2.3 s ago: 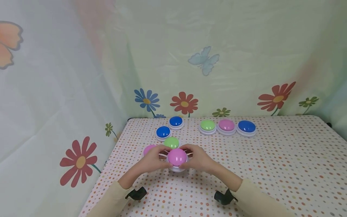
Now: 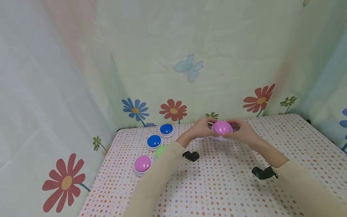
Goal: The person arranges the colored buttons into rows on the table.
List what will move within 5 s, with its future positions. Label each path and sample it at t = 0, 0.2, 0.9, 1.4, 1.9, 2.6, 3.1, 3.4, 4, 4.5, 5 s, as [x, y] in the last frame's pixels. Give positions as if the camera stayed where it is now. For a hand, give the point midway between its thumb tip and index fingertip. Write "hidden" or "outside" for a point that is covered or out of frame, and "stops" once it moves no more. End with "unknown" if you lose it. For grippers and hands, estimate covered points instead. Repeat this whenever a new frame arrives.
pink dome button: [222, 128] [228, 126] [249, 120] [259, 119] [258, 123] [256, 127] stops
left hand: [227, 128] [233, 124] [252, 120] [262, 119] [262, 124] [260, 126] stops
right hand: [232, 129] [238, 124] [258, 119] [269, 119] [267, 123] [267, 127] stops

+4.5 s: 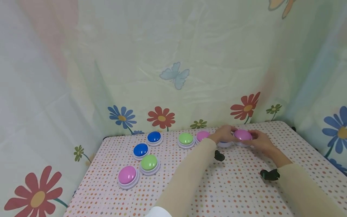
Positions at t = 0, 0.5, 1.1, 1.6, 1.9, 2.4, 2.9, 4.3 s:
left hand: [247, 136] [247, 136] [242, 130] [222, 123] [204, 123] [180, 131] [161, 145] [152, 162]
right hand: [253, 136] [253, 136] [253, 132] [230, 122] [210, 122] [188, 132] [173, 144] [159, 160]

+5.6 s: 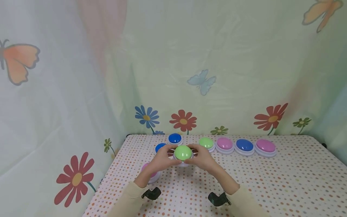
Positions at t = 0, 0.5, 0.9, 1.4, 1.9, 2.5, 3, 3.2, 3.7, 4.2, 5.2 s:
green dome button: [183, 154] [193, 157] [200, 159] [205, 161] [206, 159] [208, 158] stops
left hand: [187, 153] [199, 157] [205, 159] [211, 161] [212, 159] [214, 158] [214, 157] [213, 157] [213, 157] [214, 157] [188, 152]
right hand: [192, 154] [203, 156] [210, 158] [215, 160] [216, 159] [218, 158] [218, 157] [217, 157] [217, 158] [217, 157] [212, 154]

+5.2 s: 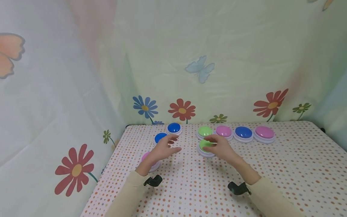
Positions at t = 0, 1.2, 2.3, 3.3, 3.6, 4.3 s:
pink dome button: [149, 160] [150, 160] [153, 160] [183, 154] [193, 151] [214, 143]
left hand: [187, 142] [153, 158] [157, 160] [187, 153] [198, 151] [219, 142]
right hand: [211, 143] [169, 159] [162, 159] [193, 154] [204, 151] [226, 143]

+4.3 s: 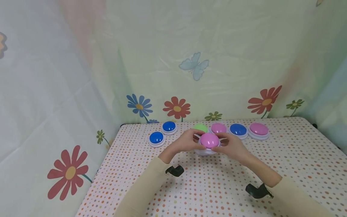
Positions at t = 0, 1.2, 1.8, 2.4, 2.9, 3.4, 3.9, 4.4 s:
pink dome button: [209, 142] [224, 142] [224, 143] stops
left hand: [214, 141] [228, 141] [228, 143] [227, 143] [227, 144] [227, 144] [227, 142] [208, 134]
right hand: [221, 141] [235, 140] [235, 142] [234, 143] [234, 144] [235, 144] [235, 144] [224, 131]

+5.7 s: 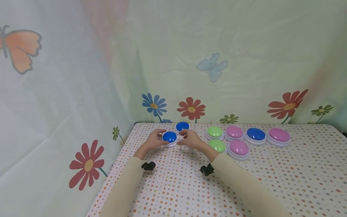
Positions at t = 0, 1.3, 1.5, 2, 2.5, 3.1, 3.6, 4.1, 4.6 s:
blue dome button: [170, 138] [172, 138] [175, 136] [189, 133] [212, 131] [236, 136] [253, 140] [261, 144] [264, 147]
left hand: [175, 136] [176, 137] [179, 136] [193, 132] [216, 131] [240, 136] [257, 139] [264, 144] [268, 146]
right hand: [186, 137] [182, 136] [185, 135] [200, 132] [223, 131] [249, 136] [267, 140] [274, 144] [278, 148]

